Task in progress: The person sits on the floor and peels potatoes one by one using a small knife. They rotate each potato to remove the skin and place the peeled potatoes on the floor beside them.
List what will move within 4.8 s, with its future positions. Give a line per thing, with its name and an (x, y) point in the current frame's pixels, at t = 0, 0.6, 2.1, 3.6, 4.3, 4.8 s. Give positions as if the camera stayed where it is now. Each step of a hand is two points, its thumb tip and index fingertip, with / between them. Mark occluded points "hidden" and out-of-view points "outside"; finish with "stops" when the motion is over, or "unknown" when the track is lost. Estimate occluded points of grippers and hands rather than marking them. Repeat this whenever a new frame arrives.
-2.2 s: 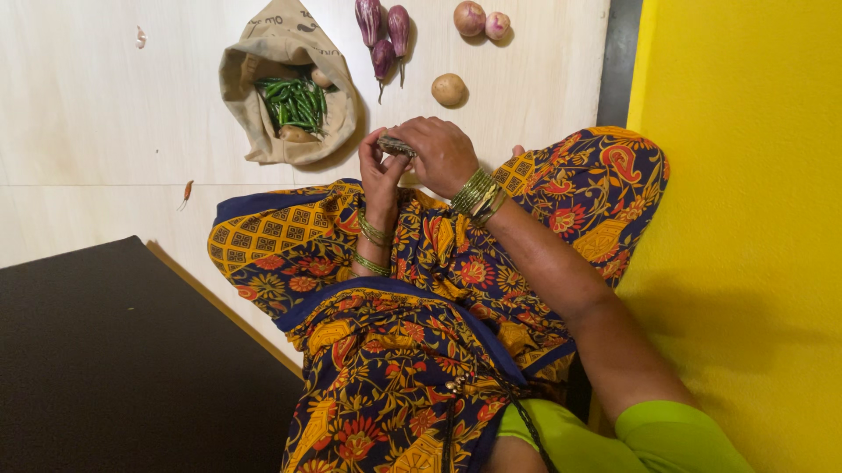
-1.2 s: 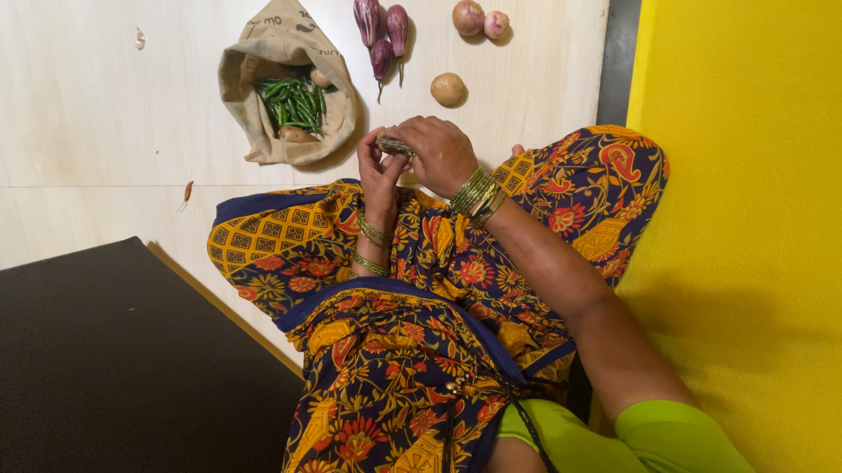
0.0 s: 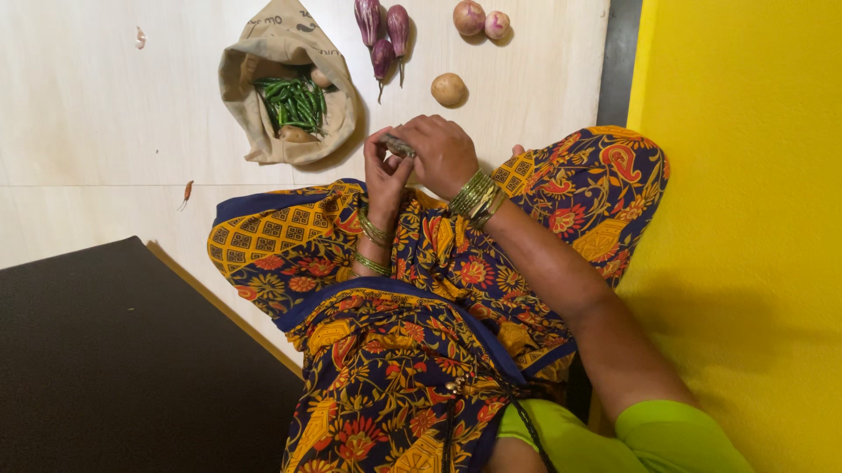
oval brown potato: (396, 146) (390, 139) (396, 142) (378, 134) (365, 134) (390, 138)
left hand: (412, 160)/(389, 129) (403, 157)/(380, 130) (413, 154)/(387, 129) (386, 146)/(377, 128) (369, 143)/(360, 131) (391, 151)/(385, 129)

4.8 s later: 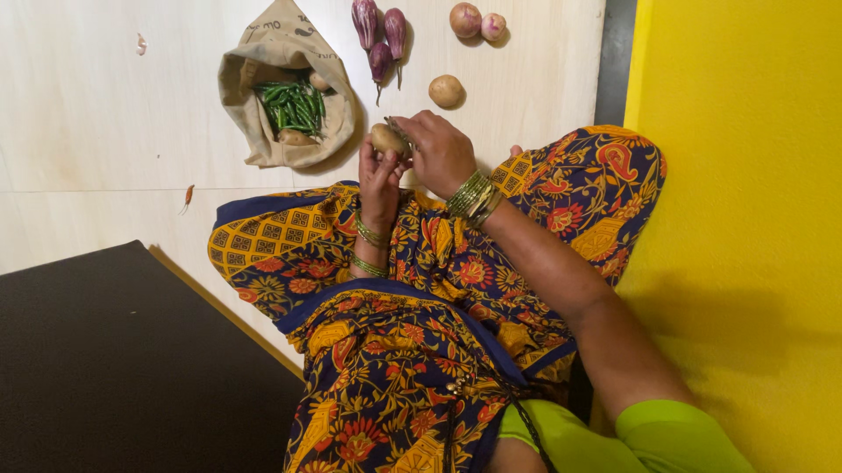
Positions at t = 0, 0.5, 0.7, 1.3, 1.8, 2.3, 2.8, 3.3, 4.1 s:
small grey scraping tool: (400, 133) (424, 96) (444, 77) (454, 67) (423, 116) (399, 154) (387, 170) (400, 170) (397, 170)
oval brown potato: (387, 139) (388, 135) (398, 118) (418, 92) (410, 108) stops
small brown potato: (318, 81) (318, 81) (318, 81) (318, 81) (311, 85) (304, 90) (380, 154) (385, 154) hidden
left hand: (389, 152)/(382, 130) (395, 143)/(383, 133) (407, 126)/(389, 123) (431, 107)/(397, 88) (323, 105)/(295, 82) (319, 88)/(290, 76) (385, 173)/(374, 142) (391, 169)/(381, 140) (406, 174)/(394, 143)
right hand: (416, 143)/(395, 118) (439, 107)/(420, 79) (458, 89)/(442, 56) (467, 84)/(454, 46) (433, 119)/(415, 108) (421, 156)/(405, 153) (401, 173)/(379, 148) (419, 175)/(393, 153) (420, 171)/(391, 147)

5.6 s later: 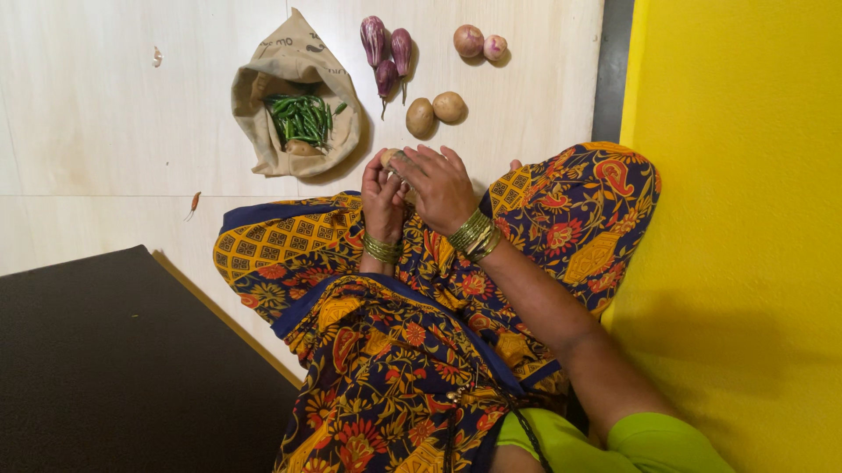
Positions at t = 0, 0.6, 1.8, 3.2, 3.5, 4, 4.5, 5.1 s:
small grey scraping tool: (399, 163) (398, 173) (403, 179) (404, 173) (404, 175) (401, 176) stops
left hand: (398, 174)/(385, 150) (404, 176)/(392, 153) (412, 180)/(395, 155) (411, 179)/(392, 159) (414, 183)/(397, 157) (411, 181)/(396, 156) (411, 178)/(394, 154) (407, 174)/(399, 156)

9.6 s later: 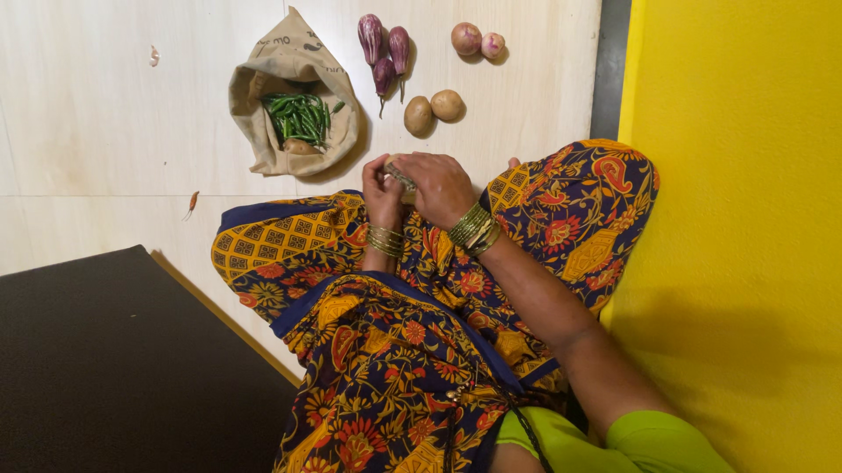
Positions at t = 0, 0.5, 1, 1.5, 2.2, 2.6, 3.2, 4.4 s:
left hand: (401, 175)/(386, 155) (397, 165)/(387, 147) (397, 164)/(409, 160) (391, 163)/(394, 156) (388, 162)/(384, 146) (392, 163)/(388, 148) (396, 165)/(390, 153) (388, 163)/(385, 150)
right hand: (416, 181)/(397, 159) (421, 175)/(404, 151) stops

